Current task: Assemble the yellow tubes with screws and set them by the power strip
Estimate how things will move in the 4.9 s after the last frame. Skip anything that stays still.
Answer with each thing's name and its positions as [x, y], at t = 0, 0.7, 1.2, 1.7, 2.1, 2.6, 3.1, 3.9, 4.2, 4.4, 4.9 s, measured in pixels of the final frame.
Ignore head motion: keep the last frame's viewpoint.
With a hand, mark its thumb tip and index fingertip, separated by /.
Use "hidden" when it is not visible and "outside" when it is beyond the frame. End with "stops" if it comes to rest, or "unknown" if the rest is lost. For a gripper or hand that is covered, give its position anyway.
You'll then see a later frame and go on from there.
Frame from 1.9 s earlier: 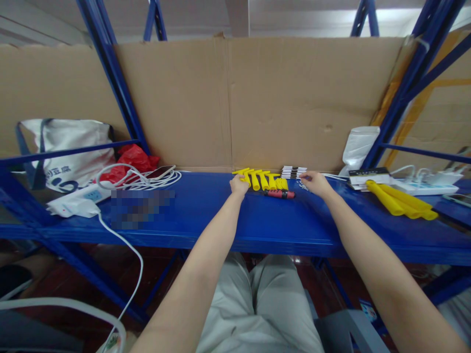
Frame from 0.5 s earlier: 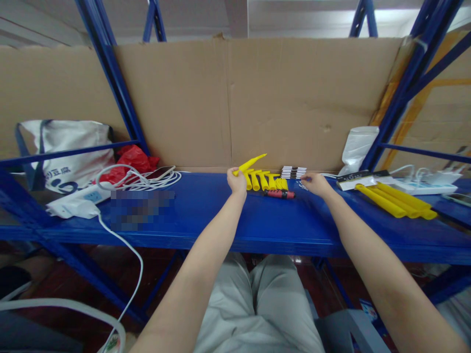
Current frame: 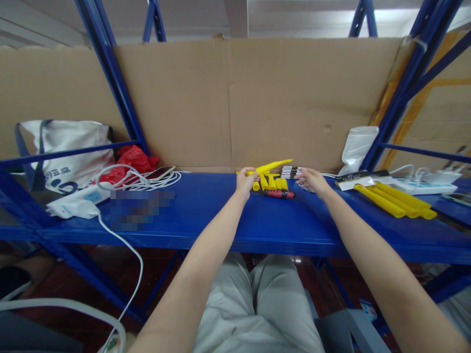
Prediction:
yellow T-shaped tube handle: [263, 169] [277, 185] [261, 189] stops
thin metal blade: hidden hidden hidden hidden [308, 185] [308, 185] [310, 182] [315, 177] [318, 176] [320, 176] [276, 176]
left hand: [256, 174]/[255, 170] [277, 192]/[278, 184] [270, 188]/[269, 186] [266, 185]/[262, 184] [267, 186]/[262, 184] stops
right hand: [300, 168]/[296, 173] [292, 173]/[291, 175] [287, 179]/[282, 180] unknown

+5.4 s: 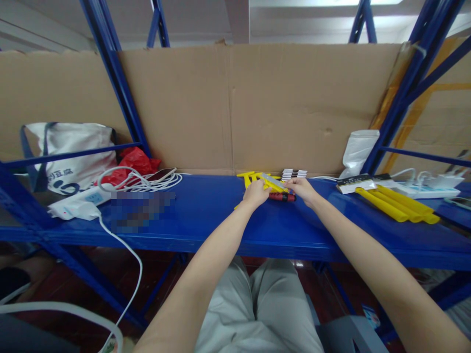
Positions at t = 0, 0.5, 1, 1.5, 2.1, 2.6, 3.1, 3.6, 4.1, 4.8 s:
thin metal blade: [273, 181] [274, 179] [278, 177] [279, 182] [289, 190] [290, 188] [283, 187] stops
left hand: [269, 188]/[266, 187] [269, 187]/[269, 176] [270, 189]/[281, 181] [272, 191]/[281, 183] [280, 194]/[287, 187] [279, 193]/[286, 185] [273, 190]/[278, 186] stops
right hand: [283, 185]/[286, 187] [281, 186]/[284, 189] [281, 183]/[283, 188] [281, 188]/[283, 191] [286, 183]/[286, 188] [291, 183]/[290, 187] [288, 189]/[285, 190] [288, 190]/[289, 190] [291, 187]/[293, 187] [300, 174]/[296, 172]

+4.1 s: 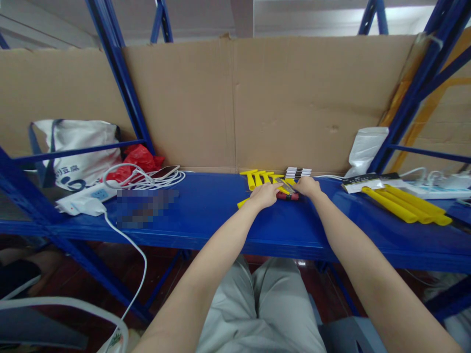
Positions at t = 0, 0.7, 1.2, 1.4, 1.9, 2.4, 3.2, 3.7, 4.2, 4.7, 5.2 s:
small yellow clamp plate: hidden [300, 178] [294, 175] [289, 180] [284, 186] [286, 188] [288, 189] [290, 192] stops
left hand: [278, 190]/[283, 184] [278, 190]/[282, 184] [277, 190]/[281, 181] [277, 190]/[277, 176] [277, 190]/[276, 176] [278, 189]/[280, 183] [279, 191]/[280, 188] [282, 194]/[283, 192] stops
right hand: [295, 185]/[297, 186] [304, 173]/[300, 171] [293, 175]/[293, 174] [285, 177]/[287, 177] [277, 181]/[284, 183] [277, 182]/[285, 183] [308, 193]/[305, 190] [305, 190]/[303, 191] [304, 189]/[302, 190] [303, 190]/[303, 191] [300, 190]/[301, 191]

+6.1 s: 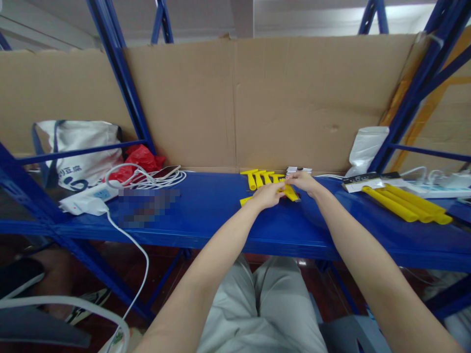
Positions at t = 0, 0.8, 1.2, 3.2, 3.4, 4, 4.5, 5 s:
yellow T-shaped tube handle: [270, 194] [269, 193] [268, 193] [267, 195] [267, 194] [266, 178] [260, 189] [261, 197]
small yellow clamp plate: [291, 192] [290, 189] [286, 187] [288, 189] [287, 188] [276, 169] [262, 165] [269, 177]
left hand: [284, 193]/[287, 188] [281, 190]/[284, 188] [279, 190]/[281, 177] [277, 196]/[282, 185] [276, 195]/[282, 183] [272, 178]/[277, 163] [268, 177]/[265, 174] [274, 185]/[272, 182]
right hand: [286, 182]/[286, 184] [286, 180]/[287, 181] [283, 184]/[285, 186] [310, 186]/[323, 187] [307, 182]/[316, 181] [311, 185]/[309, 186] [311, 190]/[309, 191] [296, 182]/[293, 184]

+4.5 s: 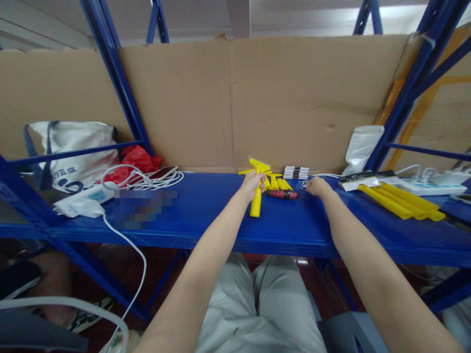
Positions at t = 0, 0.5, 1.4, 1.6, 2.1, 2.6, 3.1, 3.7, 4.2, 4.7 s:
yellow T-shaped tube handle: [258, 188] [259, 196] stops
small yellow clamp plate: [260, 165] [266, 177] [269, 178] [269, 178] [270, 177] [270, 178] [262, 176] [258, 175] [260, 177] [262, 179]
red and black screwdriver: [282, 194] [282, 194] [282, 194] [282, 194] [282, 194] [282, 194] [281, 194] [286, 179] [306, 169] [306, 167]
left hand: [266, 176]/[263, 173] [272, 185]/[269, 181] [272, 188]/[274, 184] [271, 188]/[274, 185] [272, 187]/[275, 184] [271, 187]/[272, 184] [266, 182]/[267, 181] [263, 180]/[265, 177] unknown
right hand: [309, 189]/[306, 190] [294, 181]/[290, 183] [277, 184]/[279, 181] [277, 184]/[280, 178] [277, 184]/[278, 179] [280, 182]/[285, 183] [284, 199]/[291, 197] [293, 165]/[302, 172] [317, 151]/[325, 160] [322, 149]/[327, 159]

